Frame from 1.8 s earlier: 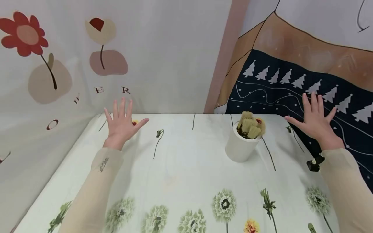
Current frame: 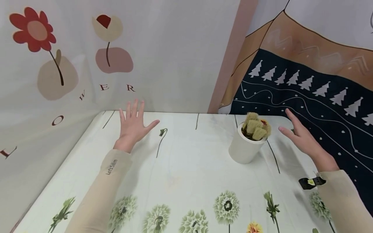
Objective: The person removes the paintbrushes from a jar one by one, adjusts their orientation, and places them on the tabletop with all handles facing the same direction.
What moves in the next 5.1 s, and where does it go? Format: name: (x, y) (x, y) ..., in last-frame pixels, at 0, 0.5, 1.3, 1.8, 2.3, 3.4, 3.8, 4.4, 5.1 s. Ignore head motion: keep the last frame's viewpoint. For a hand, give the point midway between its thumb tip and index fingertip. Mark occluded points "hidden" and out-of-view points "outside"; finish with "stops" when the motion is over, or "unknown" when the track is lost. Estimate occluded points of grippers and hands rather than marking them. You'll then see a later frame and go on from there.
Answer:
right hand: (279, 117) (268, 126) (259, 132) stops

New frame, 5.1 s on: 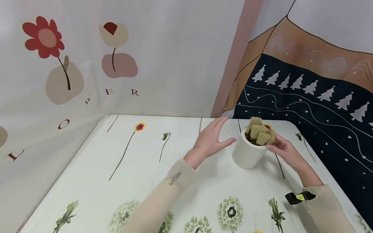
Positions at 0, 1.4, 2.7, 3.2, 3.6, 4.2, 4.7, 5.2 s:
paintbrush with orange handle: hidden (254, 134) (257, 133) (259, 133) (258, 132) (255, 122) (244, 117) (231, 113)
left hand: (226, 128) (247, 135) (249, 133) (251, 131) (248, 128) (244, 116) (233, 111) (219, 107)

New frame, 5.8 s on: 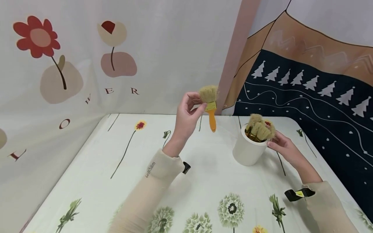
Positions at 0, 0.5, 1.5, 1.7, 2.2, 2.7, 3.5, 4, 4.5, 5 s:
paintbrush with orange handle: (211, 108) (198, 108) (165, 106) (159, 106) (145, 109) (131, 113) (116, 127) (108, 132) (105, 139) (102, 146)
left hand: (199, 100) (186, 100) (152, 99) (145, 99) (132, 101) (119, 105) (105, 115) (100, 119) (99, 127) (97, 134)

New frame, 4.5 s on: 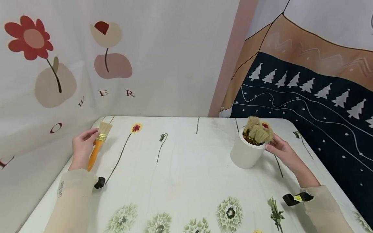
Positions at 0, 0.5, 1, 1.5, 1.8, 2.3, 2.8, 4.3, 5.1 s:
paintbrush with orange handle: (99, 143) (96, 150) (96, 153) (94, 156) stops
left hand: (93, 130) (91, 138) (88, 143) (85, 143) (85, 143) (86, 140) (89, 137) (118, 130) (141, 129)

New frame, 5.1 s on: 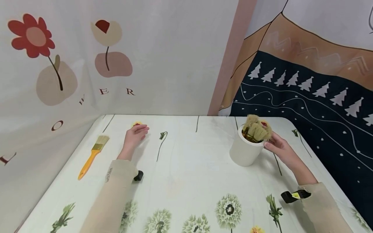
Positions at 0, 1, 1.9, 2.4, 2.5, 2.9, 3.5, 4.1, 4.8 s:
left hand: (141, 128) (171, 126) (204, 121) (220, 120) (224, 121) (233, 121) (240, 123) (243, 124) (243, 125)

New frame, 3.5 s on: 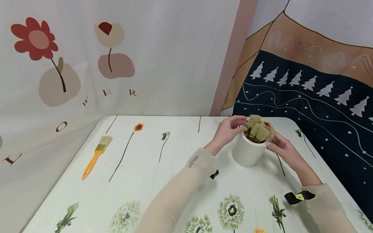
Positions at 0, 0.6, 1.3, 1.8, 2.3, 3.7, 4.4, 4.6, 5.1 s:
paintbrush with orange handle: hidden (253, 127) (253, 128) (254, 127) (255, 125) (255, 118) (253, 110) (248, 108) (237, 108)
left hand: (242, 123) (245, 124) (245, 125) (246, 124) (247, 122) (247, 110) (244, 101) (240, 99) (228, 99)

